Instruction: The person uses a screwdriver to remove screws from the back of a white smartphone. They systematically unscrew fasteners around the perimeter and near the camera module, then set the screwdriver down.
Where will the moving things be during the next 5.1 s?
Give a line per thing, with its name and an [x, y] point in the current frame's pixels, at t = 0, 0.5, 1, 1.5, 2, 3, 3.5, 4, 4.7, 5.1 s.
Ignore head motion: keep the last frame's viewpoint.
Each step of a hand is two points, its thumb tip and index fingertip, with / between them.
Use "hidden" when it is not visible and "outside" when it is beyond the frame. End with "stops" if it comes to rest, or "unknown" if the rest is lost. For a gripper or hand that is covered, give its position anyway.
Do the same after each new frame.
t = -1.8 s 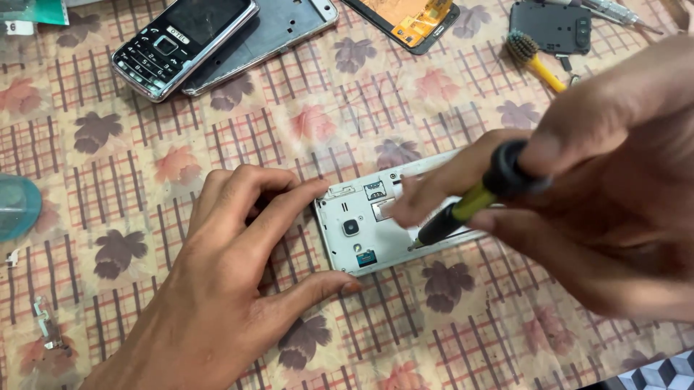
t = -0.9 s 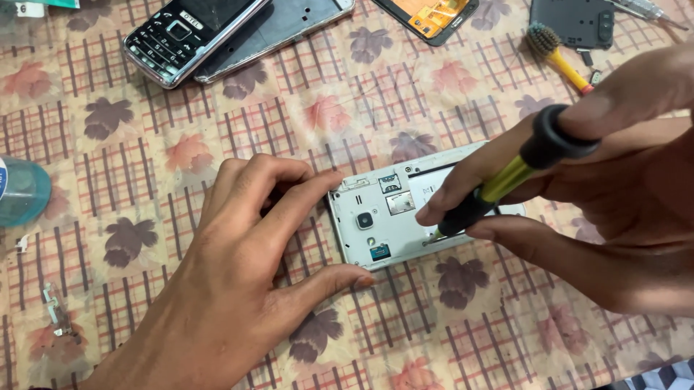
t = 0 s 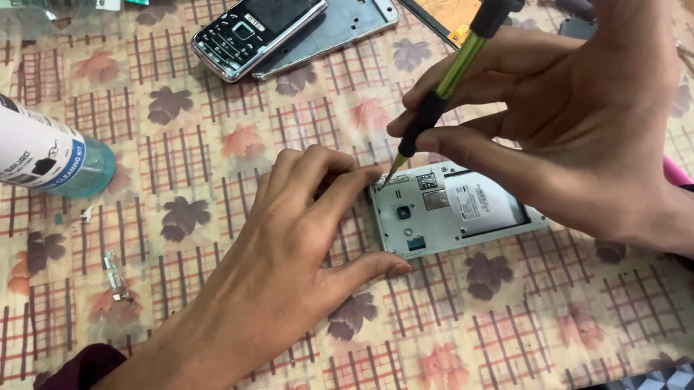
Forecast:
green and black precision screwdriver: [451, 78] [435, 89] [435, 97] [437, 94] [437, 96] [381, 174] [402, 203] [435, 208] [484, 205] [480, 106]
left hand: [403, 286]/[366, 179] [400, 282]/[363, 181] [401, 288]/[367, 182] [396, 279]/[362, 198] [395, 280]/[359, 196] [409, 296]/[376, 216] [410, 294]/[376, 211] [431, 297]/[401, 221] [442, 299]/[415, 222] [443, 270]/[407, 168]
right hand: [442, 121]/outside [432, 131]/outside [423, 137]/outside [428, 148]/[420, 71] [430, 141]/[473, 4] [409, 208]/[423, 144] [407, 225]/[421, 145] [428, 214]/[480, 166] [482, 225]/[557, 158] [440, 156]/[457, 49]

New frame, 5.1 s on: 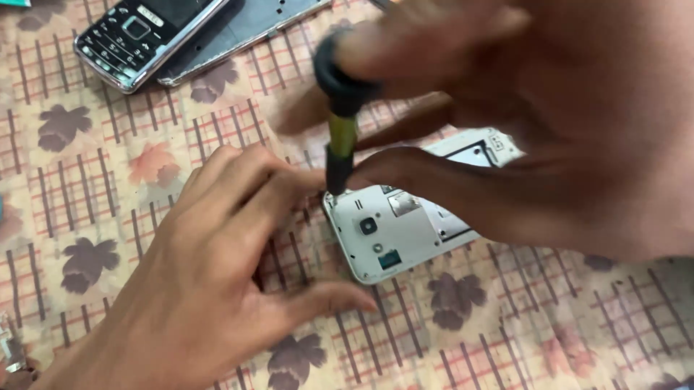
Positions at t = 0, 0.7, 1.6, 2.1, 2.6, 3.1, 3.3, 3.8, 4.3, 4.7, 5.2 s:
green and black precision screwdriver: [343, 134] [338, 147] [320, 172] [349, 157] [487, 130] [458, 125] [449, 158] [435, 140] [442, 136] [405, 179] [441, 141]
left hand: [374, 330]/[325, 194] [365, 320]/[335, 199] [366, 321]/[328, 210] [369, 332]/[328, 226] [360, 337]/[328, 209] [360, 332]/[325, 206] [358, 329]/[327, 205] [358, 331]/[327, 206] [363, 334]/[325, 207] [361, 342]/[324, 211] [327, 288]/[324, 211]
right hand: [308, 209]/[252, 47] [342, 202]/[380, 38] [361, 209]/[407, 71] [374, 206]/[434, 28] [452, 198]/[545, 7] [430, 214]/[436, 115] [408, 214]/[459, 59] [427, 218]/[436, 104] [412, 206]/[419, 101] [424, 229]/[419, 96] [419, 218]/[380, 154]

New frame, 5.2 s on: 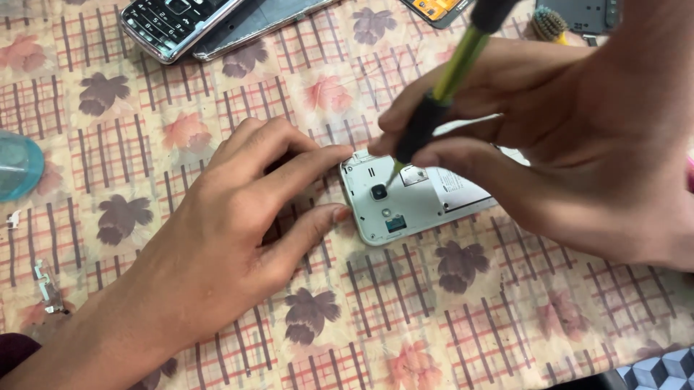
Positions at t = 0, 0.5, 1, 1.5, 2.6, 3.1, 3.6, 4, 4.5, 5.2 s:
green and black precision screwdriver: [453, 74] [422, 124] [393, 190] [424, 185] [353, 199] [403, 142] [402, 173] [402, 204] [398, 196] [411, 201]
left hand: [346, 223]/[346, 159] [335, 217]/[341, 158] [348, 237]/[360, 166] [349, 230]/[360, 162] [295, 231]/[334, 214] [298, 224]/[347, 193] [302, 222]/[353, 192] [307, 218]/[364, 190] [304, 220]/[367, 192] [301, 223]/[367, 193]
right hand: [430, 152]/[409, 72] [425, 185]/[476, 39] [426, 231]/[449, 109] [440, 227]/[482, 98] [395, 217]/[348, 135] [401, 209]/[377, 162] [397, 224]/[421, 52] [353, 232]/[335, 66] [482, 236]/[527, 154] [446, 242]/[458, 166]

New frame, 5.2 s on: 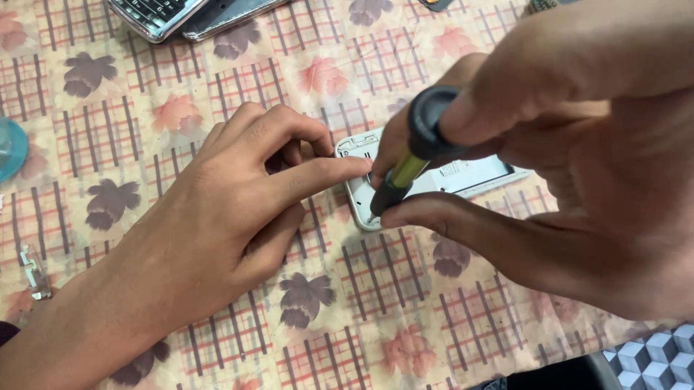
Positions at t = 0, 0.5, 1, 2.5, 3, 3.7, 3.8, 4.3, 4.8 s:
green and black precision screwdriver: [408, 170] [423, 146] [430, 135] [476, 25] [476, 28] [504, 33] [478, 31] [471, 27] [461, 29]
left hand: [297, 200]/[363, 169] [295, 199]/[363, 170] [299, 198]/[358, 171] [296, 202]/[348, 174] [293, 199]/[348, 173] [295, 202]/[346, 174] [298, 200]/[348, 172] [300, 201]/[355, 173] [298, 202]/[353, 176]
right hand: [442, 213]/[455, 130] [412, 201]/[413, 84] [413, 185]/[422, 63] [469, 66]/[475, 49] [473, 69]/[470, 62] [452, 88]/[465, 86] [433, 107]/[438, 87] [448, 108]/[454, 69] [451, 130]/[453, 46]

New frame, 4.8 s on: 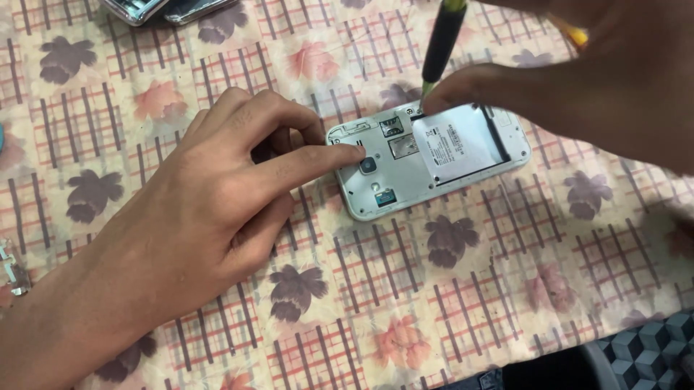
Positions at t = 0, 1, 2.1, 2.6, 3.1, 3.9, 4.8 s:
green and black precision screwdriver: [453, 7] [454, 11] outside outside outside outside outside
right hand: [444, 114]/[445, 26] [408, 92]/[404, 14] [532, 28]/[543, 24] [528, 30]/[533, 29] [544, 36]/[544, 21] [554, 31]/[551, 34] [564, 13]/outside

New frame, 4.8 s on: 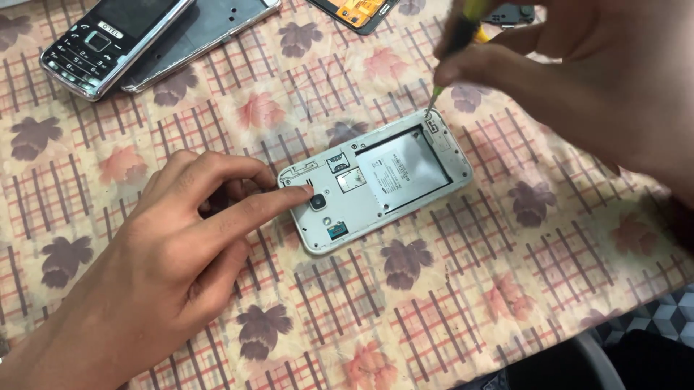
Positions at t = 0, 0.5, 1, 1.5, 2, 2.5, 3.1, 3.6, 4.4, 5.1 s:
green and black precision screwdriver: [473, 11] outside outside outside outside outside outside [372, 152] [365, 169] [380, 123]
left hand: [246, 243]/[295, 203] [239, 241]/[294, 200] [242, 242]/[296, 203] [246, 241]/[295, 201] [249, 240]/[295, 201] [247, 239]/[296, 199] [247, 243]/[298, 202] [239, 241]/[285, 211] [240, 235]/[283, 206] [235, 236]/[274, 210]
right hand: [455, 57]/[445, 18] [477, 50]/[462, 24] [484, 38]/[458, 23] [466, 69]/outside [467, 53]/[460, 7] [483, 51]/[478, 1] [477, 42]/[483, 7] [357, 213]/[328, 181] [350, 216]/[320, 192] [372, 168]/[357, 46]

